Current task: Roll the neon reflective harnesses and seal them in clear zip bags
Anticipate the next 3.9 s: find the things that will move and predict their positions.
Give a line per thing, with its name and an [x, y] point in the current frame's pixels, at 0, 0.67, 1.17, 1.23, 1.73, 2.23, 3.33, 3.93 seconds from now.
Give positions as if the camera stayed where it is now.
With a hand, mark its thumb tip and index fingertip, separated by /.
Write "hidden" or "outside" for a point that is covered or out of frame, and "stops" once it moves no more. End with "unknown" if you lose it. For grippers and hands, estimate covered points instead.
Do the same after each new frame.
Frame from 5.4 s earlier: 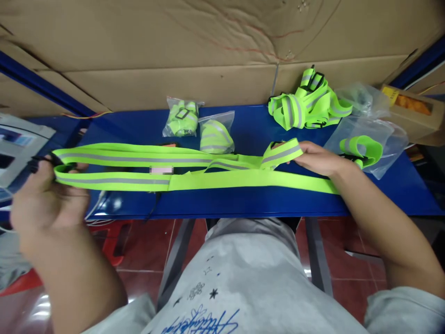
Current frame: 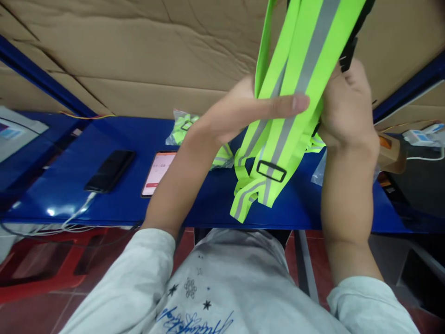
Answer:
neon reflective harness: [289, 116] [279, 137] [288, 155] [286, 153] [271, 128] [264, 131] [267, 131] [283, 133]
left hand: [307, 87]/[312, 74] [300, 135]/[311, 134] [293, 102]/[299, 89] [296, 103]/[296, 93] [274, 64]/[268, 53] unknown
right hand: [318, 47]/[295, 58] [281, 84]/[295, 103] [296, 115]/[306, 122] [293, 111]/[301, 119] [295, 88]/[277, 82] [287, 97]/[276, 66] unknown

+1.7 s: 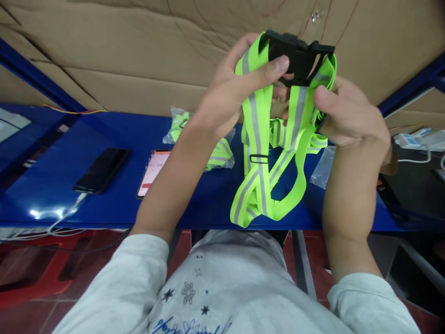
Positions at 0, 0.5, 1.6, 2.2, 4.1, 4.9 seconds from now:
neon reflective harness: [278, 130] [270, 132] [272, 133] [289, 135] [269, 124] [282, 114]
right hand: [306, 90]/[285, 83] [297, 99]/[285, 67] unknown

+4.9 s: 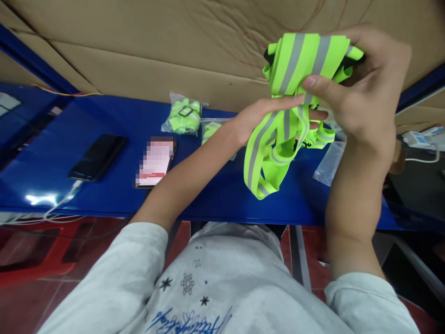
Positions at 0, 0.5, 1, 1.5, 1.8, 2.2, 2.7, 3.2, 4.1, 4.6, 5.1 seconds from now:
neon reflective harness: [292, 102] [274, 98] [283, 102] [290, 78] [290, 80] [275, 73] [263, 67] [269, 86] [282, 95] [263, 114] [240, 121]
clear zip bag: [329, 164] [329, 164] [329, 164] [329, 164] [329, 164] [329, 164] [329, 164] [329, 164] [329, 164] [343, 172] [269, 163]
left hand: [305, 95]/[321, 104] [298, 67]/[314, 63] [297, 109]/[303, 99] [297, 101]/[302, 102] [283, 121]/[287, 121] [277, 77]/[282, 72] [259, 79]/[275, 59] [262, 94]/[274, 27] [294, 81]/[283, 68] [266, 99]/[261, 96] [235, 107]/[244, 108]
right hand: [301, 87]/[311, 46] [289, 107]/[281, 62] [289, 107]/[294, 71] [286, 81]/[304, 54] [286, 84]/[301, 50] [292, 84]/[287, 43] [289, 77]/[293, 34] [267, 95]/[268, 70] [283, 125]/[298, 87] [355, 162]/[369, 156] [282, 149]/[284, 135]

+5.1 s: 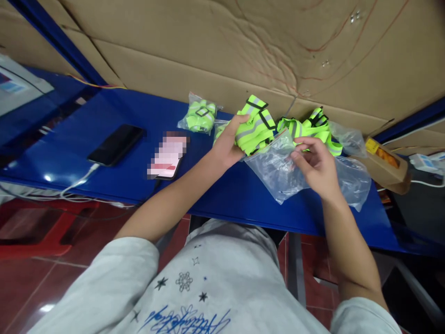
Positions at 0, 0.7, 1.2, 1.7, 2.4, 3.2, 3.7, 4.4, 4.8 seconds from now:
neon reflective harness: [254, 126] [261, 137] [267, 144] [269, 154] [267, 142] [274, 147] [274, 150] [272, 156] [272, 168]
clear zip bag: [277, 168] [277, 178] [275, 188] [280, 194] [284, 183] [273, 184] [278, 183] [272, 181] [288, 165]
left hand: [251, 113]/[259, 115] [262, 126]/[263, 128] [267, 133]/[267, 135] [275, 145]/[271, 143] [264, 130]/[271, 133] [276, 149]/[273, 133] [272, 150]/[269, 134] [272, 169]/[274, 138] [270, 182]/[287, 165]
right hand: [290, 156]/[293, 143] [276, 158]/[281, 133] [284, 162]/[286, 158] [287, 157]/[291, 156] [292, 148]/[283, 149] [297, 149]/[275, 153] [286, 160]/[275, 162] [285, 166]/[291, 162] [295, 163]/[307, 159]

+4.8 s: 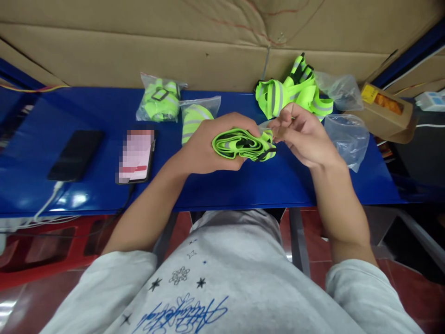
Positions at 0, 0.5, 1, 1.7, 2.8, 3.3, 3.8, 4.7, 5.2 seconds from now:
neon reflective harness: [243, 145] [249, 141] [246, 130] [234, 123] [214, 103] [214, 103] [227, 89] [237, 108] [236, 116]
clear zip bag: [259, 137] [235, 111] [233, 101] [216, 52] [184, 47] [183, 43] [211, 57] [237, 106] [236, 115]
left hand: [246, 162]/[260, 137] [257, 158]/[265, 143] [265, 155]/[269, 143] unknown
right hand: [270, 133]/[287, 124] [268, 123]/[278, 131] [264, 118]/[258, 111] [245, 111]/[249, 97] [224, 120]/[231, 95] [224, 119]/[226, 97] [243, 111]/[248, 95] [249, 102]/[261, 111] [254, 94]/[256, 103]

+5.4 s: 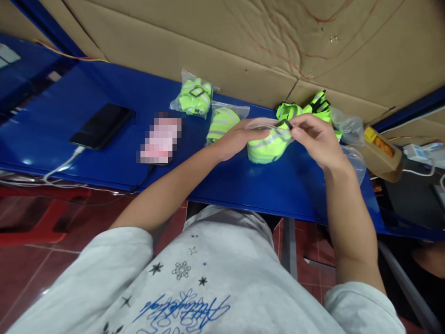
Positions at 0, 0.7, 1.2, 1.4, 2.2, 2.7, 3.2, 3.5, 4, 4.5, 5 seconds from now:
neon reflective harness: [269, 144] [270, 157] [279, 157] [278, 158] [278, 149] [274, 156] [264, 154] [263, 155] [263, 160] [260, 150] [261, 154]
clear zip bag: [269, 141] [271, 153] [278, 155] [279, 156] [278, 147] [275, 154] [265, 150] [262, 151] [264, 157] [260, 147] [261, 151]
left hand: [275, 132]/[280, 123] [285, 126]/[284, 138] [286, 171]/[297, 139] [284, 175]/[291, 136] [279, 171]/[286, 129] [288, 159]/[285, 135] [277, 152]/[273, 135] [275, 156]/[275, 133] [276, 149]/[272, 148] [270, 131]/[270, 125] [271, 131]/[273, 136]
right hand: [292, 128]/[290, 123] [282, 151]/[279, 136] [292, 136]/[302, 147] [293, 140]/[305, 147] [297, 154]/[290, 148] [291, 149]/[281, 144] [278, 156]/[279, 137] [279, 151]/[279, 141] [278, 164]/[268, 142] [284, 145]/[289, 139] [288, 141]/[293, 143]

